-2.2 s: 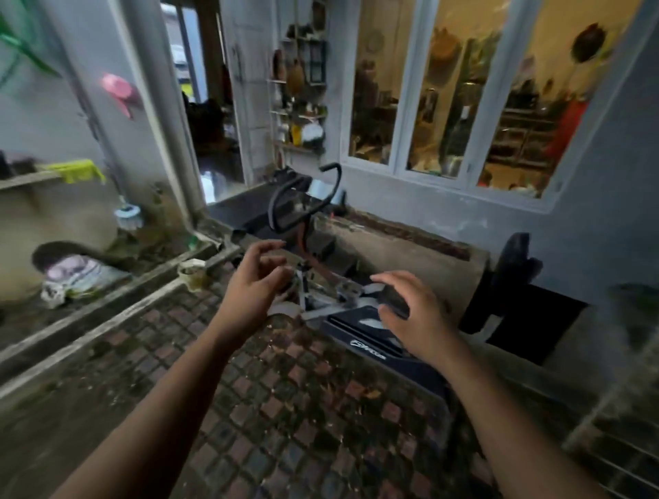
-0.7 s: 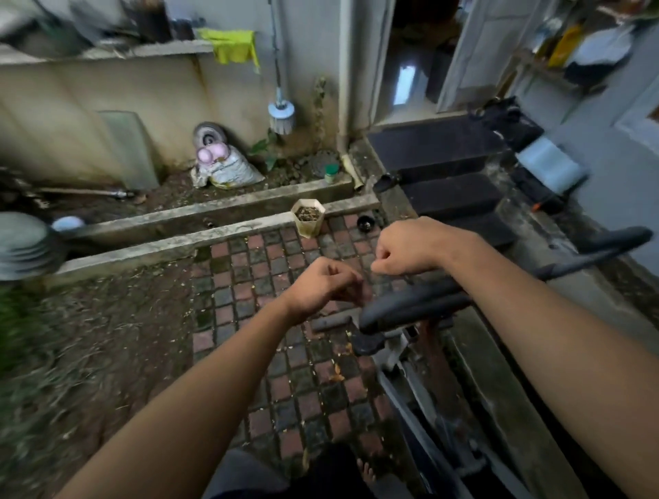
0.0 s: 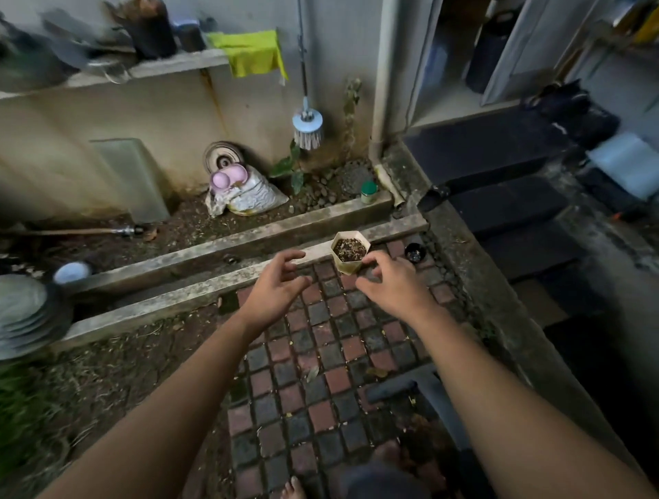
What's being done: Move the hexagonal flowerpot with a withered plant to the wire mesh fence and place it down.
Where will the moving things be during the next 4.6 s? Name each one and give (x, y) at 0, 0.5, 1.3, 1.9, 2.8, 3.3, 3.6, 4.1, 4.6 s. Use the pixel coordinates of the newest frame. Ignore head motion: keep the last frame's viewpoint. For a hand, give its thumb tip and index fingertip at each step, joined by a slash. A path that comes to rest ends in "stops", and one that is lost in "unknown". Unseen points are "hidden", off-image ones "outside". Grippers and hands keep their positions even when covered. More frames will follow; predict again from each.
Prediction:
cream hexagonal flowerpot with withered plant: (350, 253) (350, 253) (349, 254) (341, 265) (340, 260) (340, 259) (338, 263) (325, 235) (367, 152)
left hand: (309, 281)/(307, 257) (338, 263)/(334, 248) (347, 259)/(342, 263) (329, 267)/(325, 260) (341, 286)/(327, 264) (341, 287)/(330, 266) (337, 289)/(330, 268) (333, 259)/(314, 240) (354, 188)/(336, 143)
right hand: (354, 280)/(361, 264) (362, 258)/(375, 253) (349, 273)/(363, 269) (342, 282)/(356, 270) (344, 285)/(354, 275) (341, 284)/(356, 271) (339, 283)/(353, 274) (331, 252)/(348, 236) (357, 170)/(410, 144)

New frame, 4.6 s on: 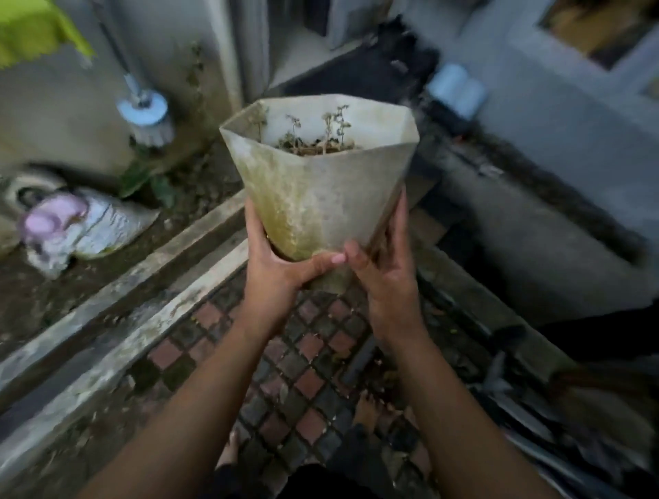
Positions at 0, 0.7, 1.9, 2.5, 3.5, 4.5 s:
cream hexagonal flowerpot with withered plant: (319, 185) hidden hidden hidden hidden outside

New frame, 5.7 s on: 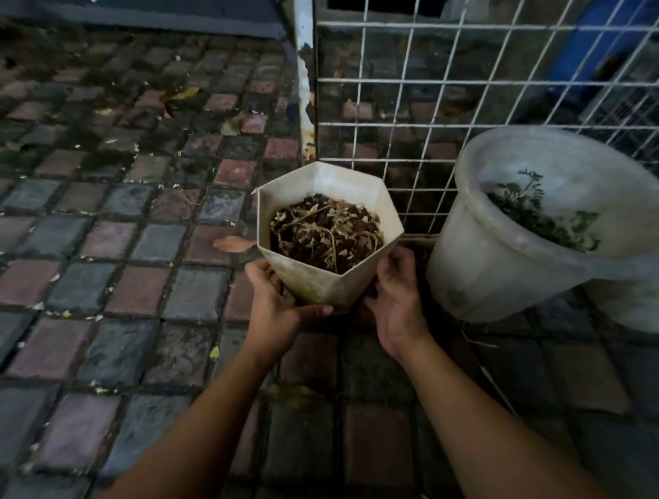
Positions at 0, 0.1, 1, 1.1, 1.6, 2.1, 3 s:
cream hexagonal flowerpot with withered plant: (326, 238) (336, 234) (327, 236) (325, 236) (333, 232) (336, 230) (341, 229)
left hand: (332, 307)/(282, 265) (334, 304)/(286, 255) (288, 245)/(265, 195) (296, 249)/(252, 191) (329, 249)/(276, 211) (339, 258)/(281, 217) (331, 258)/(286, 226)
right hand: (372, 263)/(376, 253) (378, 252)/(381, 238) (375, 243)/(383, 198) (375, 238)/(378, 191) (387, 224)/(399, 190) (385, 234)/(400, 188) (385, 238)/(391, 210)

